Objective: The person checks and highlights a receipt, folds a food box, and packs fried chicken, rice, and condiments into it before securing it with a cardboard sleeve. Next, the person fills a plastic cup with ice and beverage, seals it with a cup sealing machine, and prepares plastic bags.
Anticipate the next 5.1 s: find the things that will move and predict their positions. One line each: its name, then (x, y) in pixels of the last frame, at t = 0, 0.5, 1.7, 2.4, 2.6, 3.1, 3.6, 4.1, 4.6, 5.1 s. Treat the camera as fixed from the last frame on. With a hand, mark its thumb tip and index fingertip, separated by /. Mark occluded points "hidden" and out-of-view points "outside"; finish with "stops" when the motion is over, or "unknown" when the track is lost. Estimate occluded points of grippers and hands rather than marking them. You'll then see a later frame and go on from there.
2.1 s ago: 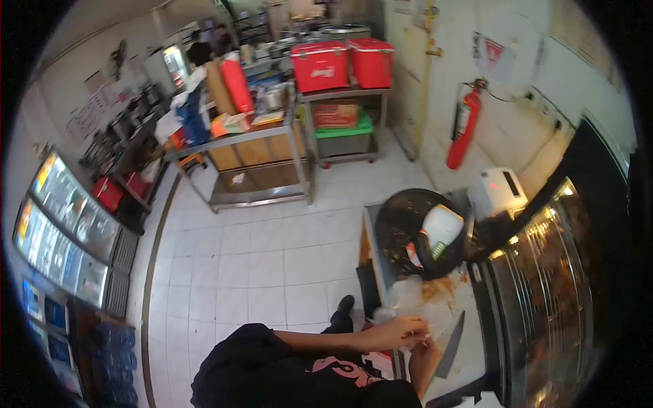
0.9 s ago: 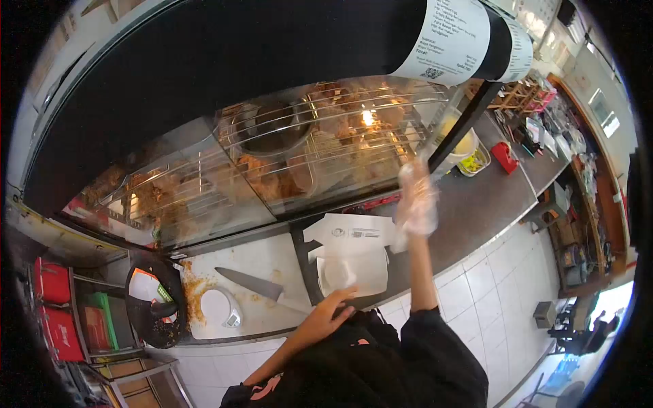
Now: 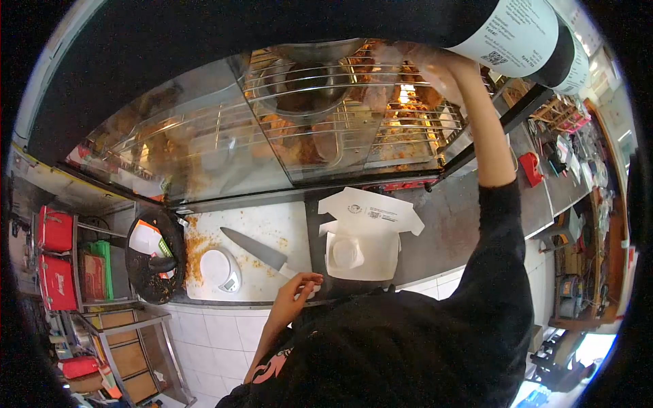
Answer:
piece of fried chicken: hidden hidden (440, 59) (374, 252) stops
sliding glass door of the food warmer: (281, 128) (281, 128) (281, 128) (281, 128) (281, 128) (281, 128) (281, 128) (290, 123) (356, 120) (355, 122)
left hand: (313, 282)/(318, 277) (302, 278)/(310, 274) (293, 278)/(300, 273) (320, 271)/(315, 258) (327, 263)/(321, 251) (325, 271)/(324, 261) (323, 272)/(322, 260) (315, 270)/(312, 257) (300, 273)/(297, 260) (292, 260)/(290, 255)
right hand: (436, 57)/(441, 41) (448, 44)/(448, 26) (452, 71)/(443, 43) (371, 267)/(376, 252) (385, 250)/(387, 245) (381, 249)/(382, 245) (367, 213)/(366, 201) (354, 155)/(369, 138) (425, 158)/(438, 159) (346, 282)/(333, 269)

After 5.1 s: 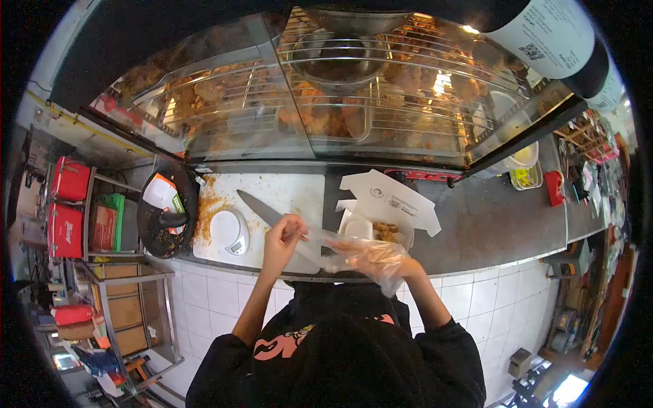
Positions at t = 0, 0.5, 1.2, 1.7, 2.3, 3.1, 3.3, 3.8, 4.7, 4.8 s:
orange and white cardboard food box: (384, 212) (384, 212) (376, 227) (380, 225) (382, 232) (434, 226) (438, 231) (493, 205) (520, 201) (520, 201)
white paper receipt: (547, 39) (547, 39) (547, 39) (547, 39) (547, 39) (547, 39) (547, 39) (547, 39) (543, 211) (533, 208)
left hand: (303, 229)/(302, 224) (306, 229)/(291, 206) (252, 201)/(229, 185) (212, 195)/(198, 188) (349, 215)/(343, 212) (406, 228)/(398, 227) (411, 232)/(402, 231) (526, 134)/(519, 116) (516, 219)/(509, 205) (521, 201)/(513, 188)
right hand: (353, 259)/(343, 245) (384, 224)/(344, 226) (400, 244)/(404, 243) (409, 246)/(412, 250) (412, 242)/(414, 237) (460, 224)/(458, 222) (461, 227)/(462, 226) (509, 216)/(511, 220) (521, 232)/(517, 224) (510, 244)/(504, 239)

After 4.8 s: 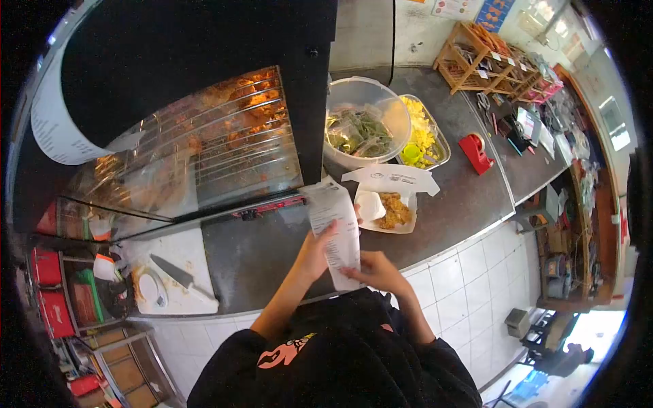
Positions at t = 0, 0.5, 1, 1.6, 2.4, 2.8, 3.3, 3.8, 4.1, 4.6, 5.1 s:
orange and white cardboard food box: (388, 200) (388, 200) (388, 200) (422, 194) (471, 180) (471, 180) (471, 180) (471, 180) (481, 185) stops
white paper receipt: (335, 235) (374, 209) (356, 226) (384, 229) (419, 202) (420, 199) (419, 205) stops
green condiment packet: hidden hidden (403, 156) (469, 173) (469, 173) (469, 173) (469, 173) (469, 173) hidden hidden hidden
dark sauce packet: hidden hidden hidden hidden (493, 67) (505, 154) (485, 180) (485, 180) hidden hidden hidden
left hand: (336, 222)/(339, 202) (338, 179)/(346, 159) (338, 206)/(344, 199) (389, 204)/(384, 206) (411, 210)/(395, 206) (436, 208)/(419, 197) (435, 219)/(414, 201) (467, 165)/(456, 156) (489, 174)/(486, 169) (479, 202)/(482, 187) (472, 191)/(458, 186)
right hand: (345, 272)/(345, 264) (373, 133)/(369, 128) (413, 160)/(412, 153) (486, 165)/(483, 162) (489, 66)/(490, 68) (509, 143)/(508, 141) (422, 205)/(422, 203) (486, 216)/(488, 217) (488, 177)/(488, 176) (492, 157)/(487, 151) (490, 177)/(488, 169)

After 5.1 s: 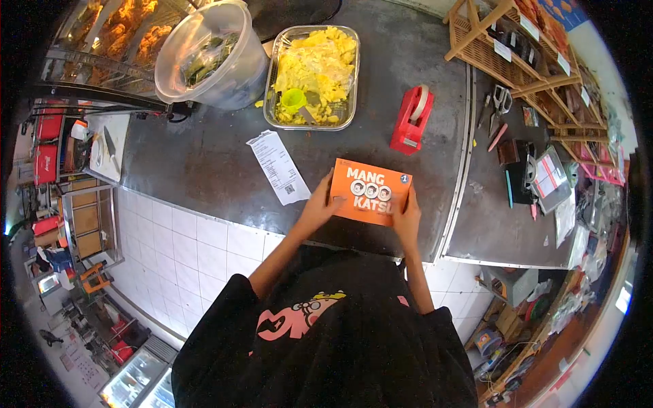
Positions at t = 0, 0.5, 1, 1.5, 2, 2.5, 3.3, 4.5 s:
orange and white cardboard food box: (370, 192) (370, 194) (368, 202) (369, 196) (365, 195) (352, 200) (347, 195) hidden
left hand: (343, 193)/(334, 172) (336, 182)/(330, 178) (334, 188)/(333, 177) (349, 219)/(372, 197) (346, 213)/(369, 206) (344, 225)/(357, 211) (335, 227)/(337, 202) outside
right hand: (397, 194)/(411, 181) (411, 191)/(409, 201) (405, 204)/(407, 206) (373, 221)/(377, 192) (384, 206)/(387, 182) (412, 166)/(414, 167) (353, 228)/(356, 209) (225, 406)/(223, 407)

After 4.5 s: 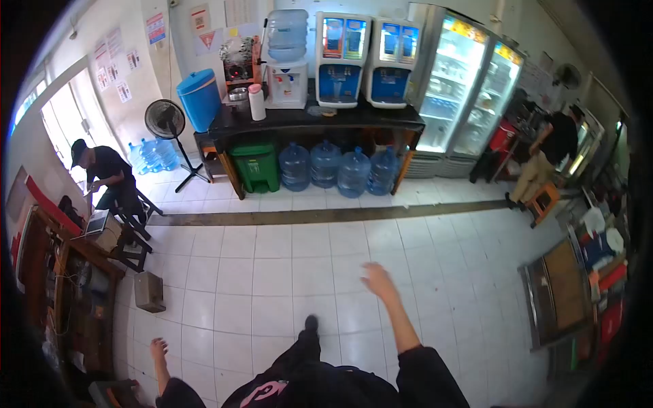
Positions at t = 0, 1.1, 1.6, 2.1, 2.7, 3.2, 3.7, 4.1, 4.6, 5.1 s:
clear plastic cup: hidden (389, 12) (402, 14) (305, 62) (181, 114) (157, 104) (159, 101) (162, 87) (172, 73) (171, 76)
round blue ice bucket lid: (195, 82) (195, 82) (195, 82) (195, 82) (195, 82) (193, 78) (194, 63) (196, 75) (188, 75) (189, 75)
left hand: (162, 340)/(163, 338) (328, 178)/(328, 182) (313, 198)/(315, 200) (261, 101)/(260, 101) (190, 112)/(179, 117) (161, 104)/(156, 106) (164, 99)/(157, 102) (165, 88)/(159, 87) (174, 76)/(170, 71) (176, 77)/(170, 76)
right hand: (361, 282)/(365, 271) (393, 14)/(396, 13) (406, 14)/(408, 13) (310, 61)/(310, 60) (190, 79)/(188, 79) (190, 72)/(190, 67) (190, 54)/(193, 55) (195, 70)/(192, 73) (191, 72)/(189, 77) (201, 82)/(201, 82)

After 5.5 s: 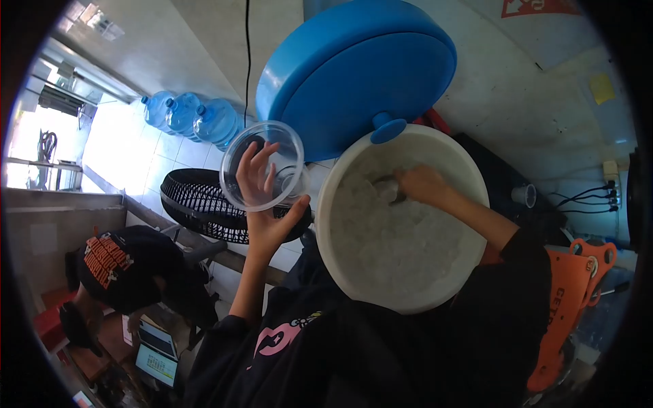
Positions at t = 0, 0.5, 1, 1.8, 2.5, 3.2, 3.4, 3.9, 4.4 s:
clear plastic cup: (265, 168) (263, 179) (267, 208) (427, 222) (374, 171) (381, 178) (393, 198) (391, 203) (389, 226)
metal ice scoop: (389, 189) (373, 204) (375, 216) (484, 217) (393, 196) (435, 220) (456, 199) (460, 213) (428, 234)
left hand: (307, 198)/(251, 146) (301, 212)/(248, 159) (296, 243)/(248, 178) (417, 256)/(425, 192) (389, 209)/(369, 151) (390, 214)/(372, 153) (391, 228)/(383, 165) (387, 235)/(384, 171) (392, 253)/(385, 191)
right hand: (406, 183)/(401, 174) (389, 202)/(382, 193) (364, 212)/(381, 213) (483, 192)/(504, 196) (394, 183)/(393, 180) (454, 202)/(450, 199) (476, 182)/(476, 182) (477, 198)/(477, 210) (418, 185)/(431, 152)

